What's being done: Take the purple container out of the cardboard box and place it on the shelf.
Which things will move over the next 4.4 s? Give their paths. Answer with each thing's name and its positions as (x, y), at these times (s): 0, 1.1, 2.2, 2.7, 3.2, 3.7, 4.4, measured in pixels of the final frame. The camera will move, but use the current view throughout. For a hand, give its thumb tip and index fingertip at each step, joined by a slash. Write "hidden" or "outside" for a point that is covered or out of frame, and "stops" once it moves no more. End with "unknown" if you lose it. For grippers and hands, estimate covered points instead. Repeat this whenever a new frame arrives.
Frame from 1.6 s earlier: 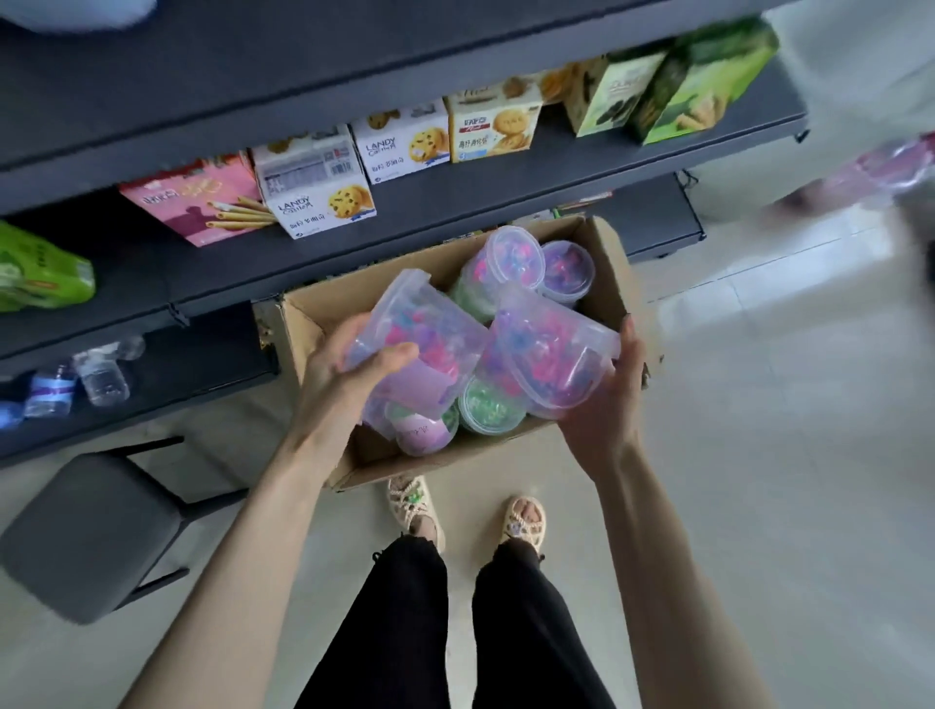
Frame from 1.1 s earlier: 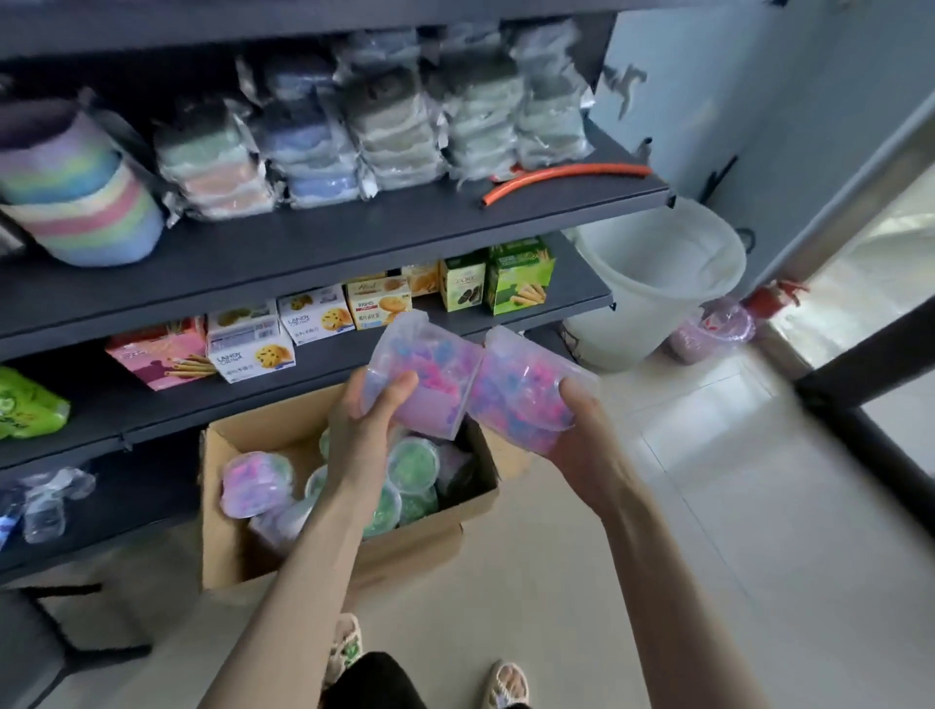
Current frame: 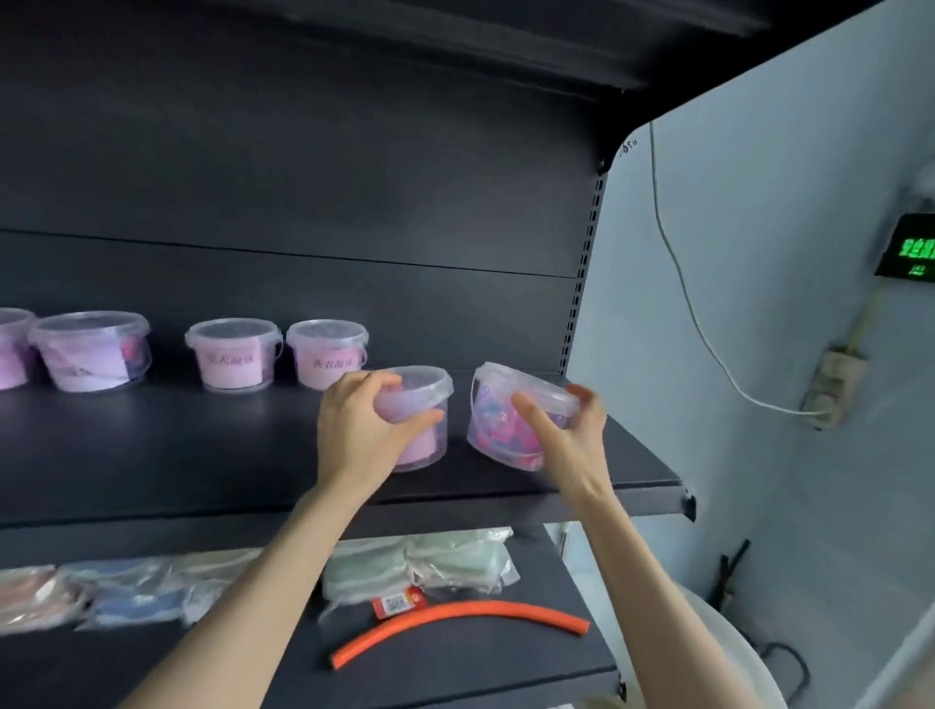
purple lidded plastic tub: (409, 417) (438, 376) (429, 371) (425, 365) (430, 359) (420, 366) (420, 366)
purple lidded plastic tub: (517, 418) (517, 379) (496, 369) (494, 365) (494, 361) (501, 368) (501, 368)
left hand: (441, 412)/(402, 379) (466, 390)/(448, 343) (446, 370)/(436, 336) (435, 366)/(426, 336) (430, 352)/(429, 321) outside/(398, 704) unknown
right hand: (516, 395)/(562, 376) (508, 371)/(521, 351) (512, 374)/(500, 348) (503, 367)/(492, 342) (509, 362)/(500, 340) (492, 685)/(480, 671) unknown

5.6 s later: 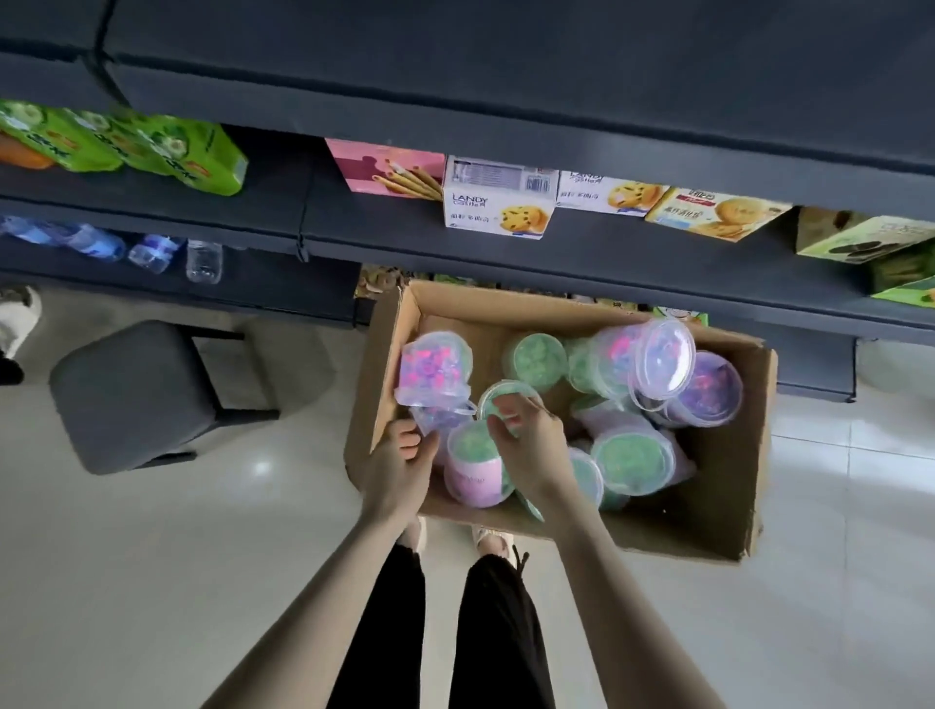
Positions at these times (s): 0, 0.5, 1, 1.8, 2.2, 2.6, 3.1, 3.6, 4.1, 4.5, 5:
purple lidded plastic tub: (434, 371) (430, 372) (480, 388) (489, 378) (494, 380) (516, 385) (530, 398) (678, 447) hidden hidden hidden
purple lidded plastic tub: (437, 424) (437, 424) (437, 424) (437, 424) (439, 423) (442, 422) (447, 393) (464, 447) hidden hidden hidden
left hand: (437, 432)/(422, 424) (420, 364)/(422, 380) (476, 354)/(458, 345) (490, 360)/(468, 349) (468, 359)/(463, 360) (447, 403)/(413, 414) (447, 401)/(432, 389) (389, 442)/(396, 352) unknown
right hand: (491, 416)/(490, 406) (444, 360)/(454, 368) (496, 370)/(494, 376) (536, 375)/(487, 379) (509, 372)/(510, 370) (539, 376)/(537, 376) (571, 389)/(553, 384) (866, 419)/(678, 387) unknown

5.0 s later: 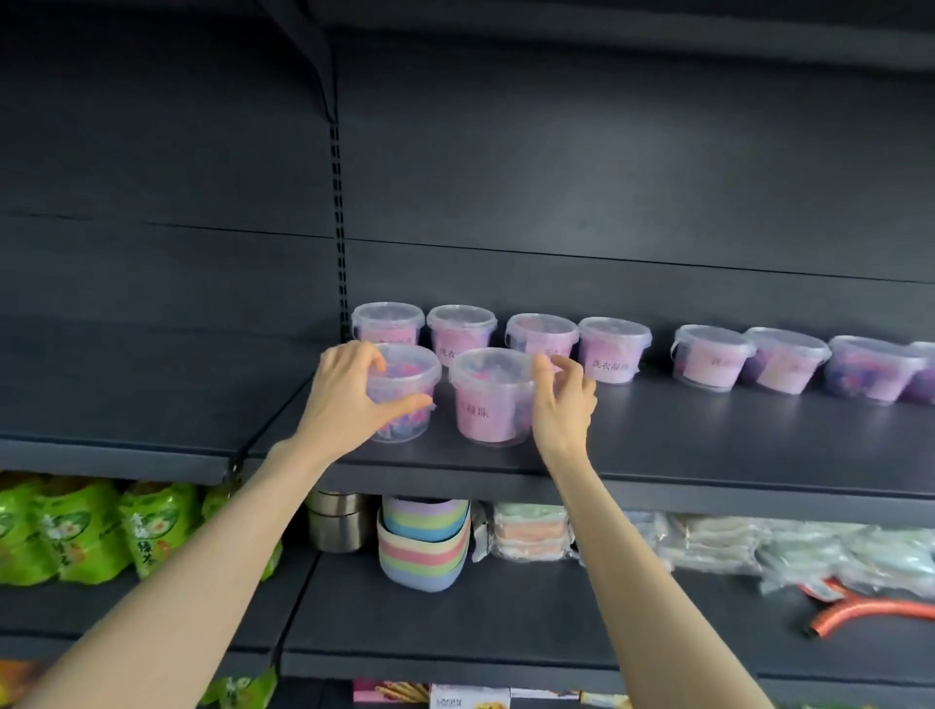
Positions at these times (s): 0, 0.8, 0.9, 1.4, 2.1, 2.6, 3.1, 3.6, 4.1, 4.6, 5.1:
purple lidded plastic tub: (494, 395) (469, 374) (470, 374) (470, 379) (461, 365) (465, 366) (447, 362) stops
purple lidded plastic tub: (399, 392) (373, 365) (377, 367) (377, 368) (374, 360) (375, 360) (364, 359) stops
left hand: (431, 395)/(386, 370) (375, 393)/(373, 346) (392, 412)/(372, 350) (378, 338)/(361, 350) (387, 363)/(358, 324) (387, 375)/(347, 322) (375, 375)/(319, 320) (347, 379)/(353, 372) outside outside outside
right hand: (531, 353)/(545, 359) (463, 366)/(485, 349) (449, 377)/(487, 351) (449, 383)/(491, 350) (450, 365)/(482, 333) (452, 382)/(495, 339) (436, 387)/(486, 330) (478, 387)/(486, 387) outside outside outside

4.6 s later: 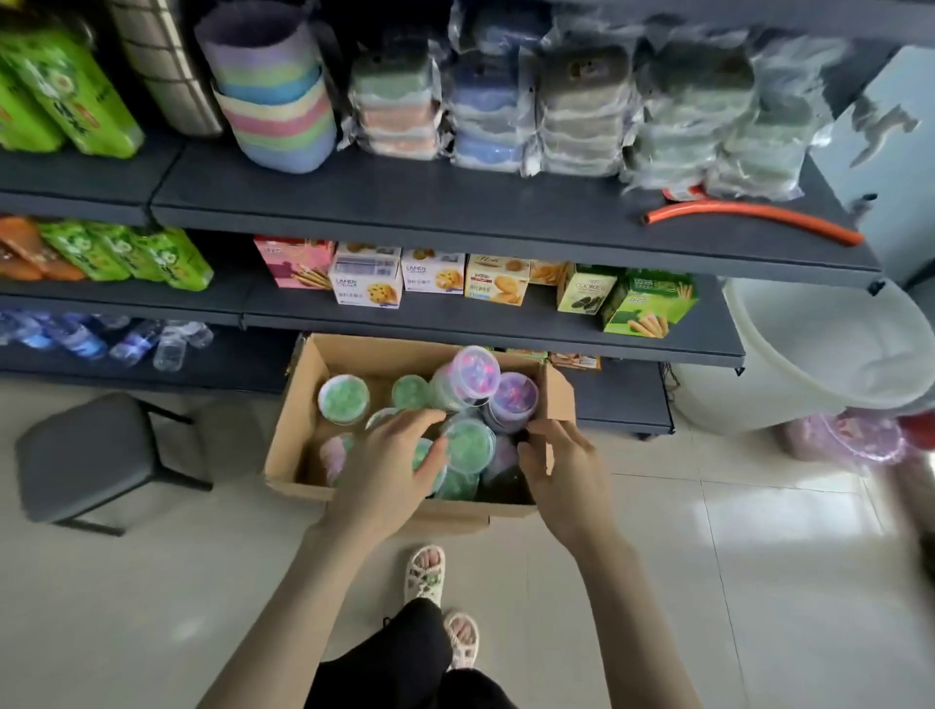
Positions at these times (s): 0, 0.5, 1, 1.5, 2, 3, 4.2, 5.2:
purple lidded plastic tub: (469, 376) (469, 376) (472, 371) (461, 367) (449, 370) (439, 369) outside outside
purple lidded plastic tub: (511, 401) (511, 401) (513, 393) (501, 389) (491, 386) (531, 367) outside outside
left hand: (445, 434)/(445, 410) (459, 380)/(457, 371) (475, 373)/(450, 358) (466, 373)/(446, 356) (466, 371)/(432, 362) (427, 363)/(412, 362) outside outside
right hand: (523, 444)/(523, 425) (518, 385)/(516, 377) (511, 392)/(529, 385) (499, 383)/(526, 392) (492, 379)/(503, 387) (537, 364)/(535, 351) outside outside

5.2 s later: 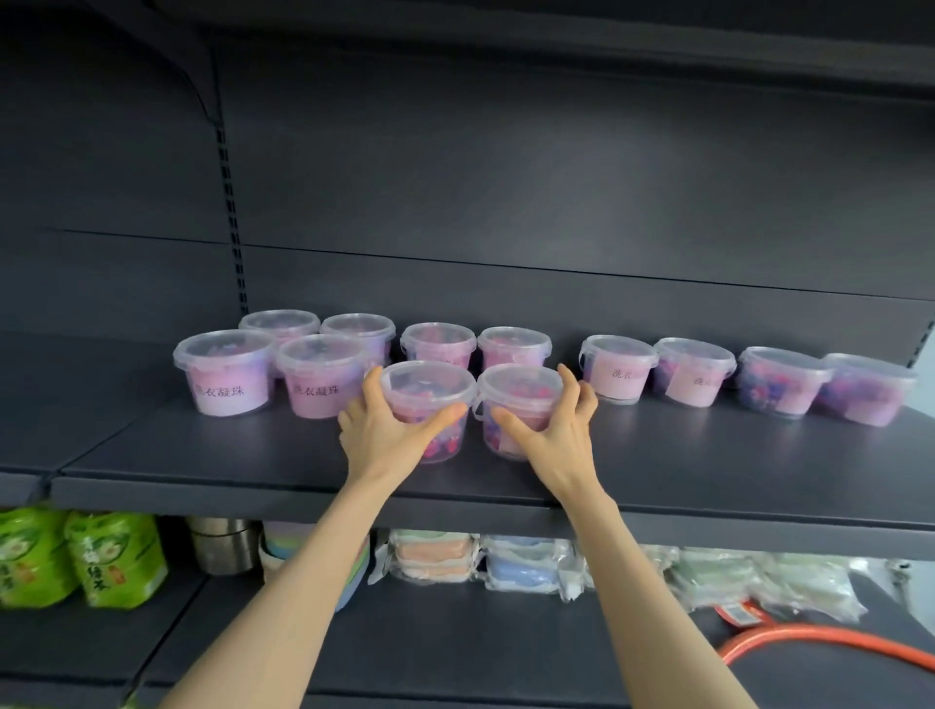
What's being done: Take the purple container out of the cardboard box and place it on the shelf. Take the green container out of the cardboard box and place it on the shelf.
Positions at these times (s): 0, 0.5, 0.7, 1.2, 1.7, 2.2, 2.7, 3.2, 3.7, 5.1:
purple lidded plastic tub: (428, 409) (426, 401) (428, 403) (427, 397) (430, 395) (433, 394) (449, 389) stops
purple lidded plastic tub: (520, 411) (519, 409) (519, 409) (519, 411) (520, 410) (527, 401) (536, 395) stops
left hand: (460, 403)/(375, 361) (462, 405)/(390, 373) (429, 425)/(402, 376) (398, 405)/(398, 378) (428, 417)/(412, 373) (439, 422)/(405, 374) (455, 413)/(423, 358) (448, 473)/(450, 458) outside outside
right hand: (490, 410)/(556, 363) (495, 415)/(565, 359) (491, 418)/(554, 372) (495, 421)/(559, 369) (498, 421)/(561, 368) (510, 428)/(560, 371) (521, 419)/(583, 362) (564, 483)/(567, 481) outside outside

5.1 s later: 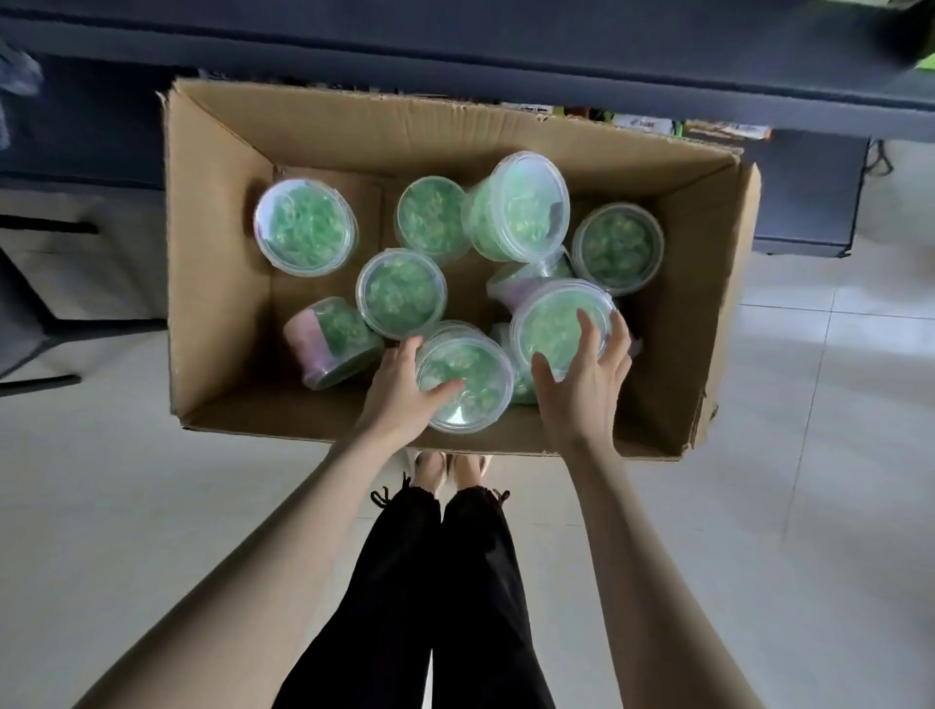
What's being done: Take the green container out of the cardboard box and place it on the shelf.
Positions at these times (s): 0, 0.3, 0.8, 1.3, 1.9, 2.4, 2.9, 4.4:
green lidded plastic tub: (463, 380) (458, 376) (434, 307) (440, 291) (671, 539) hidden hidden hidden
green lidded plastic tub: (562, 329) (553, 333) (540, 317) (539, 322) outside hidden hidden hidden
left hand: (464, 376)/(424, 334) (451, 365)/(425, 349) (411, 290)/(389, 307) (467, 318)/(416, 277) (702, 549)/(527, 374) unknown
right hand: (537, 356)/(579, 309) (540, 341)/(602, 318) (547, 307)/(572, 334) (538, 323)/(557, 314) outside unknown

